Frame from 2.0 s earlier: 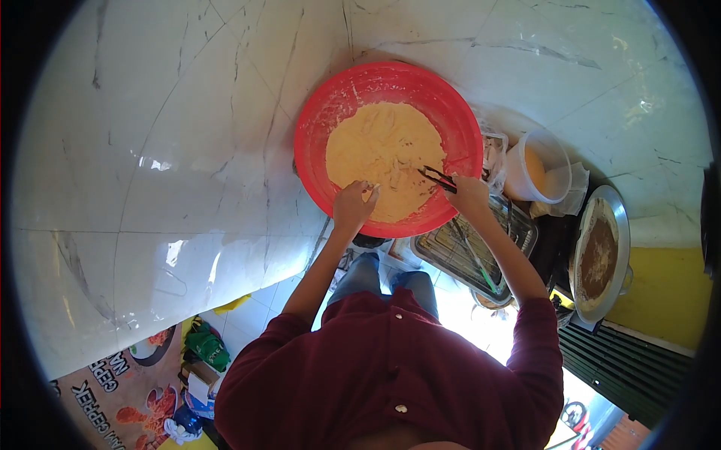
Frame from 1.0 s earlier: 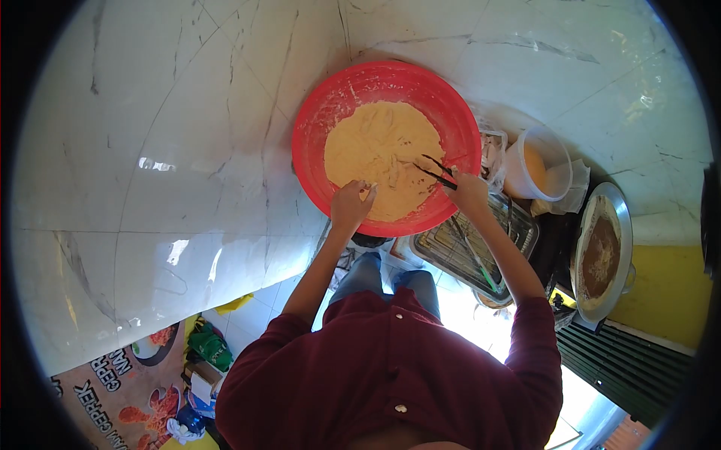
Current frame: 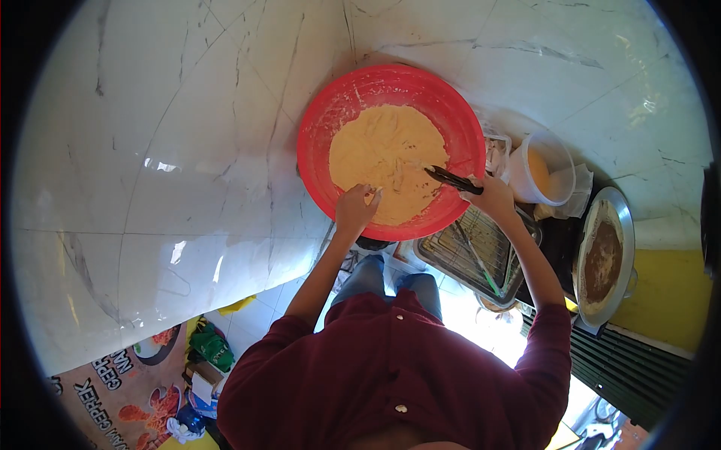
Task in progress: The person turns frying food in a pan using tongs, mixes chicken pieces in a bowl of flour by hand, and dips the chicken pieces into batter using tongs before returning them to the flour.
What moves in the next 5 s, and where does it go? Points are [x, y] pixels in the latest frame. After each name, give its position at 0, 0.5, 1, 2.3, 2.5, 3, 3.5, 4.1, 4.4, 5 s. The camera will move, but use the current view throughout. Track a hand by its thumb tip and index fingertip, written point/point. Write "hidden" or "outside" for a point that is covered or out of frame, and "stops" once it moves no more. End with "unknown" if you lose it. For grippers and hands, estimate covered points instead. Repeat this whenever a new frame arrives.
black tongs: [455, 181] [463, 198] [469, 197] [546, 185] [546, 176] [559, 191] [561, 201] [560, 205] stops
coated chicken piece: [412, 165] [429, 161] [437, 156] hidden hidden [560, 150] [569, 157] [569, 162] stops
left hand: [380, 192]/[371, 193] [381, 192]/[372, 193] [381, 191]/[372, 192] [520, 176]/[521, 158] [520, 176]/[521, 157] [521, 175]/[521, 159] [521, 175]/[518, 163] stops
right hand: [466, 196]/[473, 188] [476, 215]/[481, 226] [483, 215]/[481, 224] [546, 188]/[555, 185] [549, 184]/[554, 190] [561, 204]/[555, 212] [562, 218]/[556, 216] [560, 223]/[554, 221] [559, 225]/[553, 223] [558, 228]/[551, 227]

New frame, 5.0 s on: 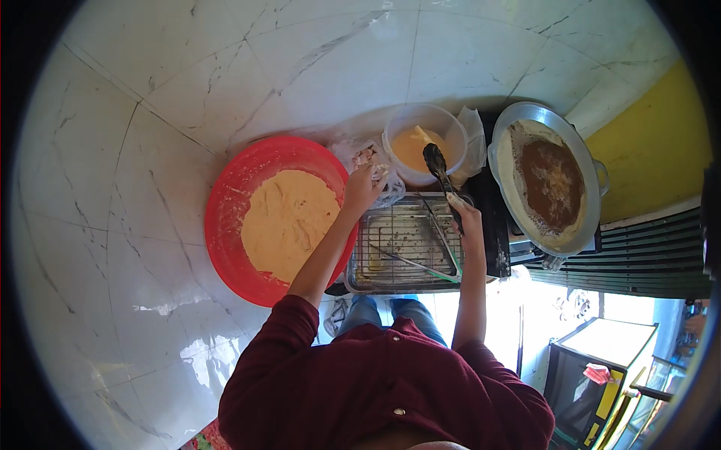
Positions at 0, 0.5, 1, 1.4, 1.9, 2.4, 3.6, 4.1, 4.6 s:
black tongs: [444, 180] [443, 185] [364, 197] [315, 210] [316, 238] [305, 254] [318, 237] stops
coated chicken piece: [420, 135] [419, 135] [327, 157] [301, 199] [310, 208] stops
left hand: [385, 176]/[378, 170] [371, 179]/[369, 173] [276, 273]/[271, 268] [266, 277]/[264, 278] stops
right hand: [453, 198]/[449, 200] [449, 203]/[447, 203] [381, 212]/[381, 214] [323, 220]/[331, 209] [328, 245]/[333, 235] [315, 262]/[318, 251] [327, 243]/[332, 238] [328, 243]/[332, 238] [325, 248]/[329, 242]

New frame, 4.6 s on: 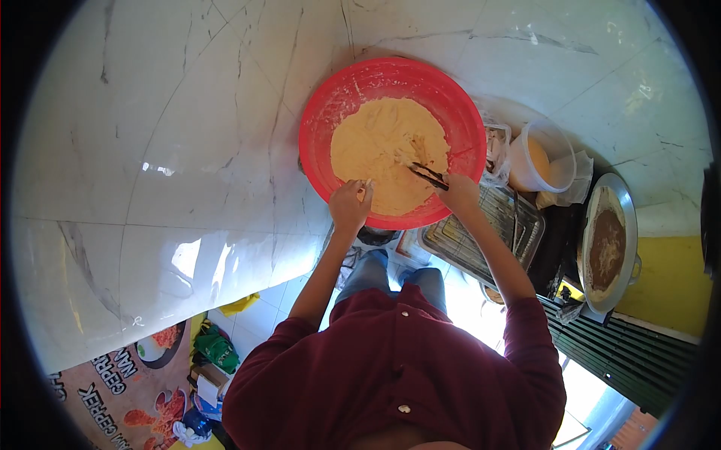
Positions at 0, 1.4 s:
black tongs: [434, 178] [536, 214]
coated chicken piece: [402, 160] [510, 156]
left hand: [370, 185]/[365, 185] [473, 168]/[468, 166]
right hand: [441, 190]/[447, 186] [541, 235]/[535, 228]

